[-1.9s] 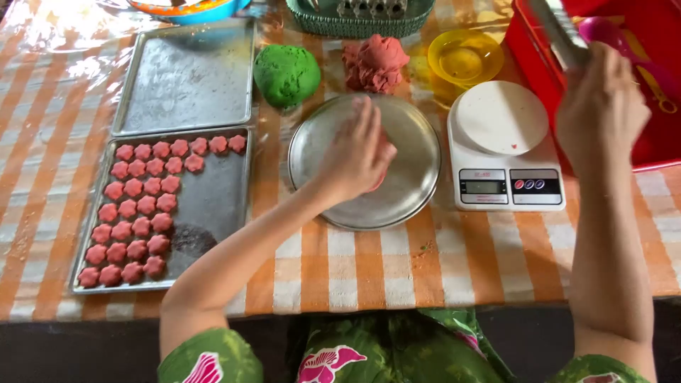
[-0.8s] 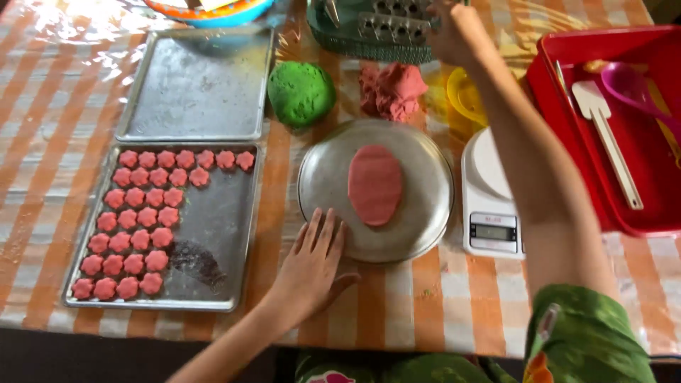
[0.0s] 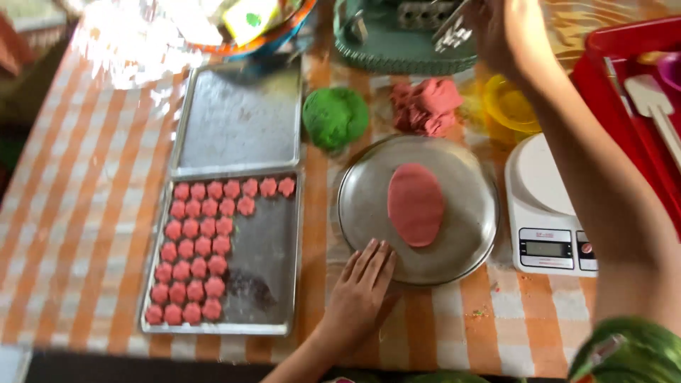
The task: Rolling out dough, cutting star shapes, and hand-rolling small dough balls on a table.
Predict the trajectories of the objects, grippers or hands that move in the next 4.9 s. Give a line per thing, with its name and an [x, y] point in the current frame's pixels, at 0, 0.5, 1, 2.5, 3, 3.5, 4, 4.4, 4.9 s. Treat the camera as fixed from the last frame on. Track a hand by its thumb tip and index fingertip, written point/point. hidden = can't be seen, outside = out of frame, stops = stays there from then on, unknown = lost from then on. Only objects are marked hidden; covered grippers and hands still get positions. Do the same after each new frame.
metal cookie cutter with black handle: [455, 26] [443, 158] [427, 148] [412, 212] [407, 208] [408, 207] [412, 215] [408, 215] [409, 207]
left hand: [396, 289]/[394, 254] [390, 291]/[389, 257] [386, 284]/[388, 255] [381, 289]/[390, 262] [382, 291]/[389, 264] [411, 287]/[426, 263] [436, 208]/[422, 217] [432, 210]/[429, 216] [423, 206]/[447, 213]
right hand: [485, 12]/[474, 21] [421, 191]/[436, 175] [429, 189]/[442, 186] [415, 222]/[406, 206] [408, 222]/[401, 206] [419, 117]/[429, 130] [353, 155]/[367, 156] [349, 155]/[355, 153] [457, 148]/[454, 149]

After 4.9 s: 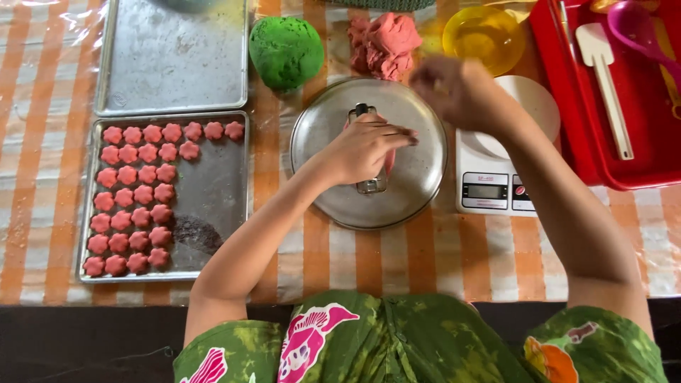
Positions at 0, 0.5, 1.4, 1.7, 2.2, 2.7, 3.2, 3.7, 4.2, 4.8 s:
pink dough trimmings: hidden hidden hidden hidden hidden hidden hidden hidden [339, 118] [298, 144]
strip of pink dough: hidden hidden [392, 153] [379, 124] [354, 68] [384, 27] hidden hidden hidden hidden
left hand: [382, 149]/[405, 156] [379, 139]/[426, 123] [378, 143]/[423, 126] [375, 142]/[422, 127] [381, 148]/[389, 163] [376, 146]/[389, 161] [348, 88]/[368, 73] [338, 122]/[367, 104] [350, 134]/[342, 119] [298, 133]/[311, 124]
right hand: [417, 85]/[414, 87] [380, 193]/[383, 120] [389, 158]/[378, 122] [387, 160]/[380, 120] [354, 59]/[359, 69] [394, 7]/[389, 30] [399, 121]/[373, 117] [391, 153]/[348, 156] [395, 153]/[347, 158] [387, 154]/[348, 156]

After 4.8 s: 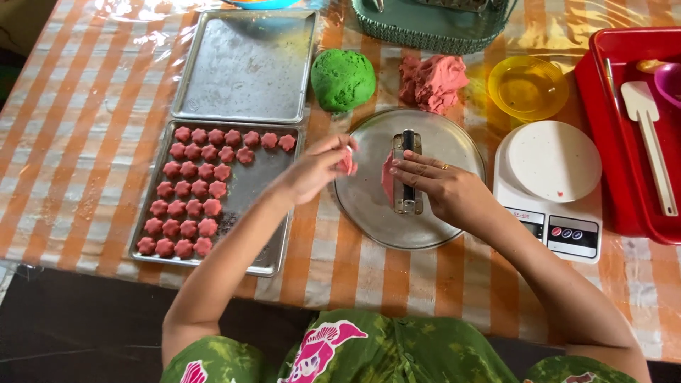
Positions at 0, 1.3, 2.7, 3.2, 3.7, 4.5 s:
metal cookie cutter with black handle: [408, 171] [408, 173] [407, 175] [410, 174] [412, 175] [414, 191]
pink dough trimmings: [347, 162] hidden [385, 166] [381, 225] [454, 47] hidden
left hand: [348, 152]/[361, 145] [384, 196]/[388, 141] [382, 173]/[379, 172] [372, 232]/[375, 237] [443, 41]/[456, 38] [463, 132]/[475, 113]
right hand: [429, 180]/[391, 178] [427, 185]/[392, 177] [432, 192]/[393, 177] [436, 192]/[395, 177] [436, 192]/[397, 175] [440, 205]/[400, 189]

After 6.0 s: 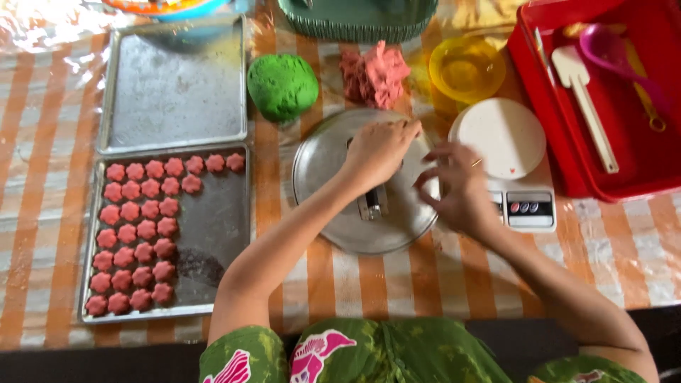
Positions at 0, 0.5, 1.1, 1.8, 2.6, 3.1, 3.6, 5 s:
metal cookie cutter with black handle: [369, 186] [366, 182] [364, 182] [362, 178] [364, 180] [365, 181] [365, 179] [588, 88]
left hand: [390, 141]/[412, 133] [384, 143]/[395, 148] [391, 114]/[406, 101] [342, 171]/[344, 135] [391, 74]/[390, 74] [346, 178]/[335, 148] [369, 248]/[341, 183] [341, 157]/[362, 133]
right hand: [419, 191]/[421, 186] [389, 68]/[383, 63] [396, 207]/[372, 203] [384, 211]/[367, 201] [383, 213]/[372, 205] [404, 182]/[385, 135] [365, 173]/[364, 128] [605, 110]/[597, 82]

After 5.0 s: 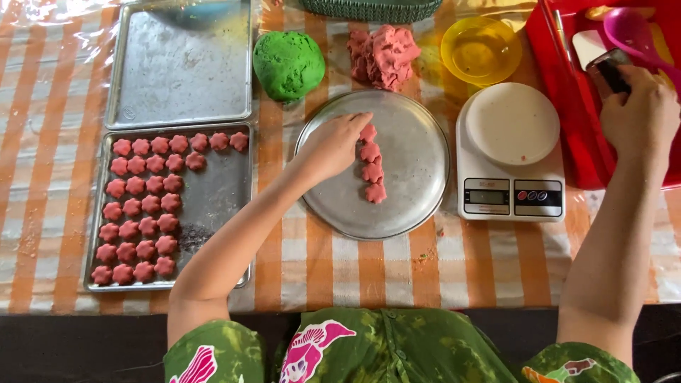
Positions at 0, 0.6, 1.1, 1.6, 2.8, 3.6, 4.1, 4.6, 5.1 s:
metal cookie cutter with black handle: [611, 72] [595, 83] [594, 83] [594, 84] [612, 107] stops
left hand: [346, 138]/[369, 114] [363, 125]/[377, 115] [370, 137]/[379, 124] [371, 142]/[382, 134] [362, 127]/[373, 112] [358, 147]/[375, 120] [356, 146]/[359, 108] [359, 130]/[362, 119] [376, 171]/[378, 143]
right hand: [628, 97]/[621, 67] [614, 106]/[602, 78] [612, 109]/[600, 78] [612, 109]/[599, 80] [366, 148]/[359, 142] [373, 154]/[368, 149] [372, 142]/[364, 138] [385, 120]/[378, 126] [393, 154]/[393, 140]

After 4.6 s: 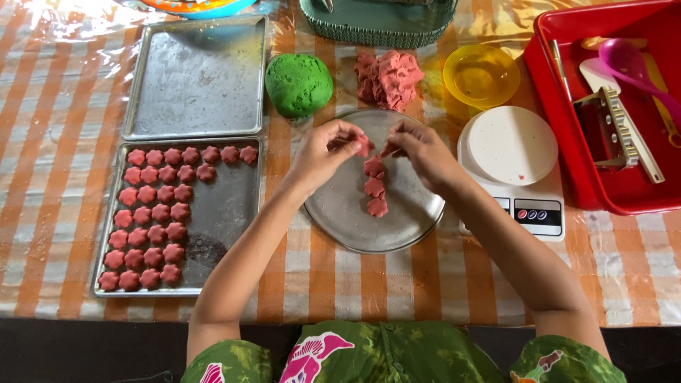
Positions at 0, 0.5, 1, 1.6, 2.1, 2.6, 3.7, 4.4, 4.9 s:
small portion of pink dough: [375, 187] [375, 190] [379, 204] [377, 195] [355, 163] [357, 165] [338, 155] [356, 169] [371, 175]
left hand: [364, 145]/[367, 135] [380, 185]/[381, 158] [395, 218]/[395, 186] [377, 193]/[388, 193] [350, 117]/[357, 133] [342, 131]/[372, 113] [352, 130]/[339, 123] [334, 130]/[363, 112] [359, 142]/[379, 132]
right hand: [388, 136]/[382, 142] [396, 168]/[396, 155] [402, 162]/[391, 155] [380, 105]/[372, 47] [426, 38]/[426, 38] [356, 148]/[343, 137] [380, 58]/[379, 58] [349, 175]/[339, 152] [373, 143]/[365, 124]

